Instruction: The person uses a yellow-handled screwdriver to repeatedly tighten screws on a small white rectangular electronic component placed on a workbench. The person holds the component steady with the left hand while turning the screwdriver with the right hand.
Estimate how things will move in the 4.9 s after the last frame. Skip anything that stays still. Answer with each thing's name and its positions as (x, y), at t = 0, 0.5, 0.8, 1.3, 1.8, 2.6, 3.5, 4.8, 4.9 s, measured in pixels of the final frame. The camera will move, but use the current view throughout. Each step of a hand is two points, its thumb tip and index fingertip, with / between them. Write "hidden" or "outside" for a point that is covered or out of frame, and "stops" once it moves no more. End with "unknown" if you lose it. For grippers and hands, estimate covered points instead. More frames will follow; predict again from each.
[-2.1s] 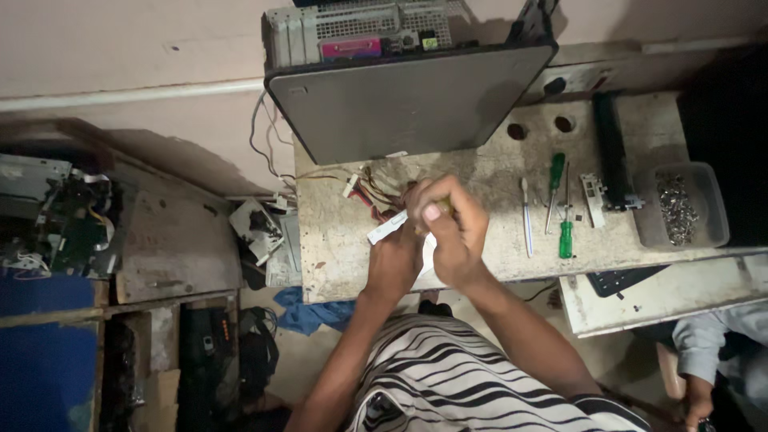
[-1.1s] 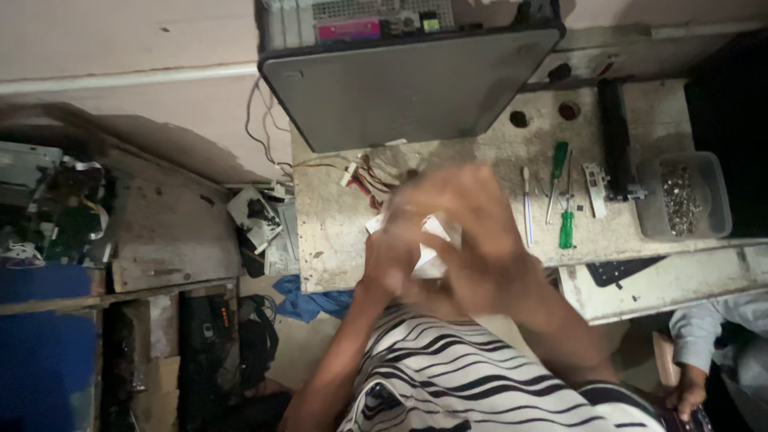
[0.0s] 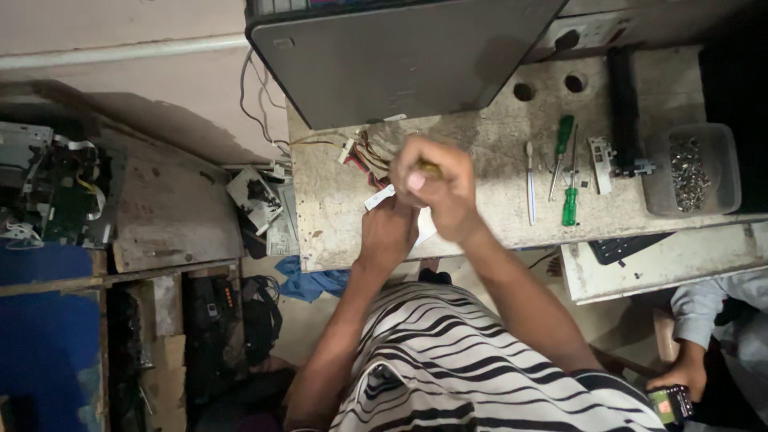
yellow-handled screwdriver: (425, 173) (426, 184) (412, 175) (422, 172) (423, 186) (419, 193) (420, 180) (432, 178) (434, 183)
right hand: (408, 174)/(406, 184) (408, 181)/(408, 194) (406, 180)/(403, 185) (411, 177)/(413, 186) (418, 163)/(413, 183) (422, 166)/(411, 176) (429, 146)/(418, 156) (421, 171)/(419, 171) (413, 177)/(409, 180)

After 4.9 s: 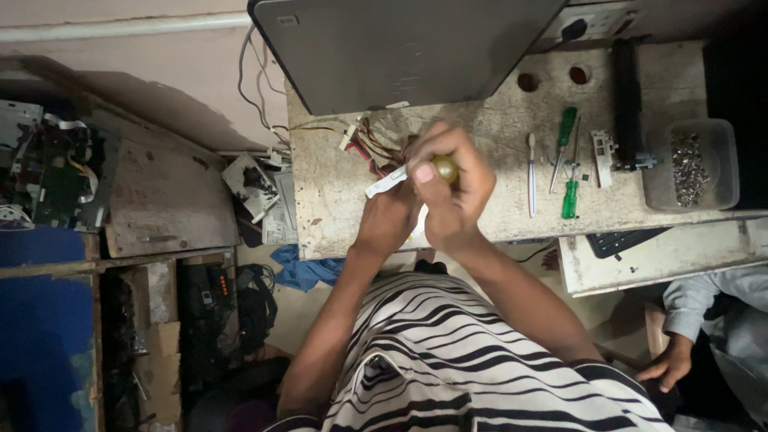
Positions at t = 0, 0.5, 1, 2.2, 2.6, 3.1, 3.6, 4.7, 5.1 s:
yellow-handled screwdriver: (440, 170) (431, 156) (432, 160) (574, 197) (518, 193) (529, 196) (569, 205) (617, 234) (594, 267)
left hand: (421, 195)/(416, 187) (422, 189)/(415, 178) (393, 200)/(394, 184) (402, 201)/(402, 194) (397, 195)/(398, 187) (397, 203)/(408, 192) (404, 201)/(403, 193) (406, 182)/(402, 180) (399, 142)/(405, 136)
right hand: (419, 163)/(414, 167) (416, 158)/(439, 134) (444, 164)/(453, 128) (708, 174)/(666, 166) (625, 166)/(589, 186) (649, 175)/(606, 191) (714, 194)/(662, 205) (756, 238)/(706, 242) (692, 254)/(670, 264)

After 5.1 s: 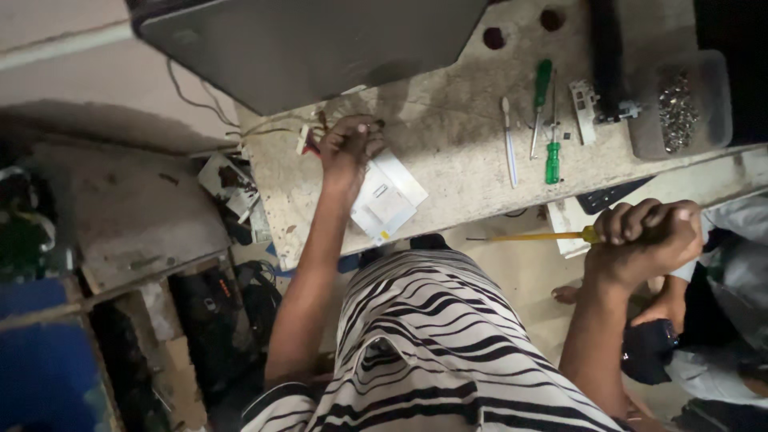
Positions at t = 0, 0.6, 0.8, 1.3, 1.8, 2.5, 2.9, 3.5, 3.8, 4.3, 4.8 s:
yellow-handled screwdriver: (582, 235) (586, 221) (584, 214) (589, 213) (554, 181) (470, 163) (460, 166) (366, 123) (373, 131) (354, 130) (358, 123)
left hand: (365, 127)/(371, 120) (376, 127)/(376, 102) (373, 118)/(374, 106) (376, 130)/(369, 111) (349, 174)/(341, 160) (383, 186)/(366, 166) (383, 186)/(367, 163) (383, 187)/(367, 169) stops
right hand: (682, 213)/(659, 225) (683, 198)/(658, 213) (682, 191)/(654, 207) (689, 194)/(659, 210) (702, 174)/(672, 169) (560, 133)/(553, 143) (540, 135)/(533, 147) (364, 64)/(369, 86) (376, 65)/(383, 108) (353, 99)/(347, 103) (363, 126)/(363, 133)

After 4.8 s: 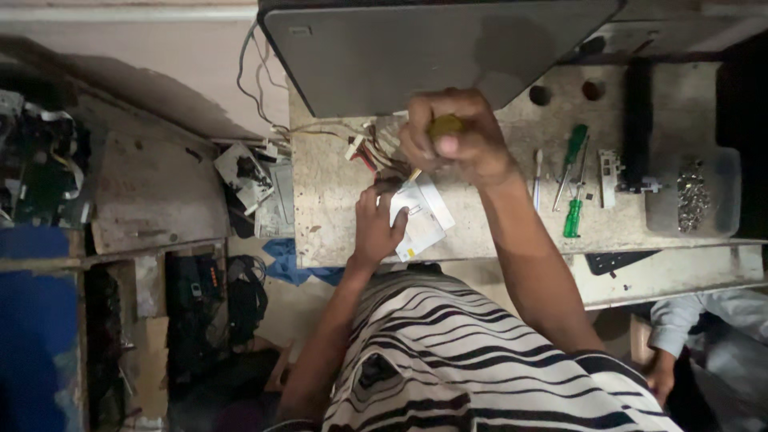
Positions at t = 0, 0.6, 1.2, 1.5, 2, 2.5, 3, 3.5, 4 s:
yellow-handled screwdriver: (434, 142) (432, 174) (442, 154) (437, 146) (441, 144) (440, 154) (436, 139) (439, 144) (435, 145)
right hand: (442, 145)/(433, 152) (436, 175)/(442, 191) (460, 126)/(444, 137) (442, 122)/(440, 110) (455, 103)/(441, 127) (448, 117)/(432, 134) (445, 105)/(446, 100) (447, 117)/(438, 112) (437, 154)/(432, 164)

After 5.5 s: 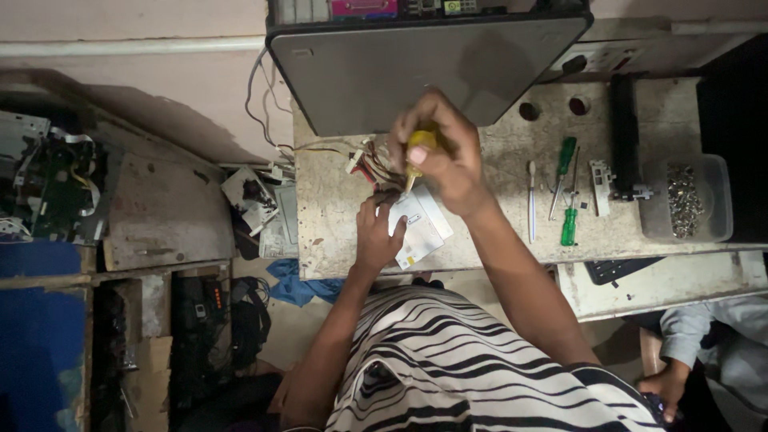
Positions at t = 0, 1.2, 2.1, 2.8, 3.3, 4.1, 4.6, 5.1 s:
yellow-handled screwdriver: (418, 158) (444, 149) (426, 162) (429, 166) (428, 160) (435, 163) (428, 152) (429, 148)
right hand: (415, 151)/(414, 142) (467, 117)/(448, 122) (438, 141)/(426, 148) (442, 142)/(425, 152) (444, 142)/(437, 136) (460, 134)/(429, 140) (449, 128)/(430, 122) (451, 126)/(434, 106)

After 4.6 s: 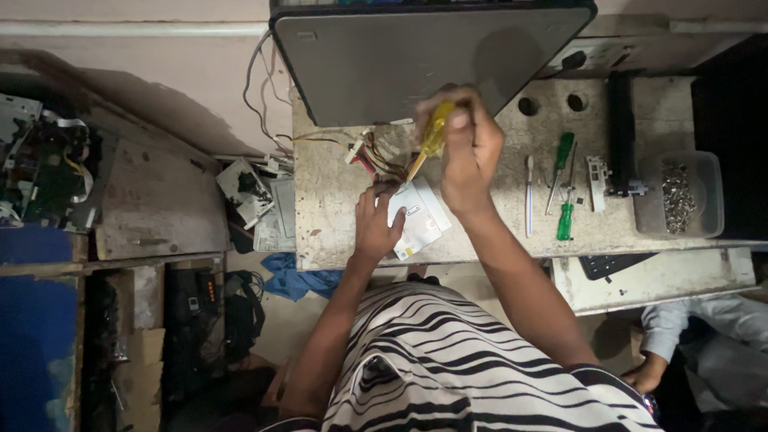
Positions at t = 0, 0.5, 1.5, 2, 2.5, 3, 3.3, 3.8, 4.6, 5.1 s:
yellow-handled screwdriver: (431, 140) (432, 136) (440, 140) (433, 145) (439, 160) (441, 152) (439, 145) (434, 154) (431, 159) (440, 158)
right hand: (453, 116)/(434, 110) (455, 113)/(438, 93) (470, 119)/(455, 106) (443, 123)/(442, 138) (457, 128)/(440, 152) (474, 125)/(441, 138) (455, 112)/(441, 141) (450, 125)/(436, 147) (437, 143)/(427, 157) (471, 135)/(443, 137)

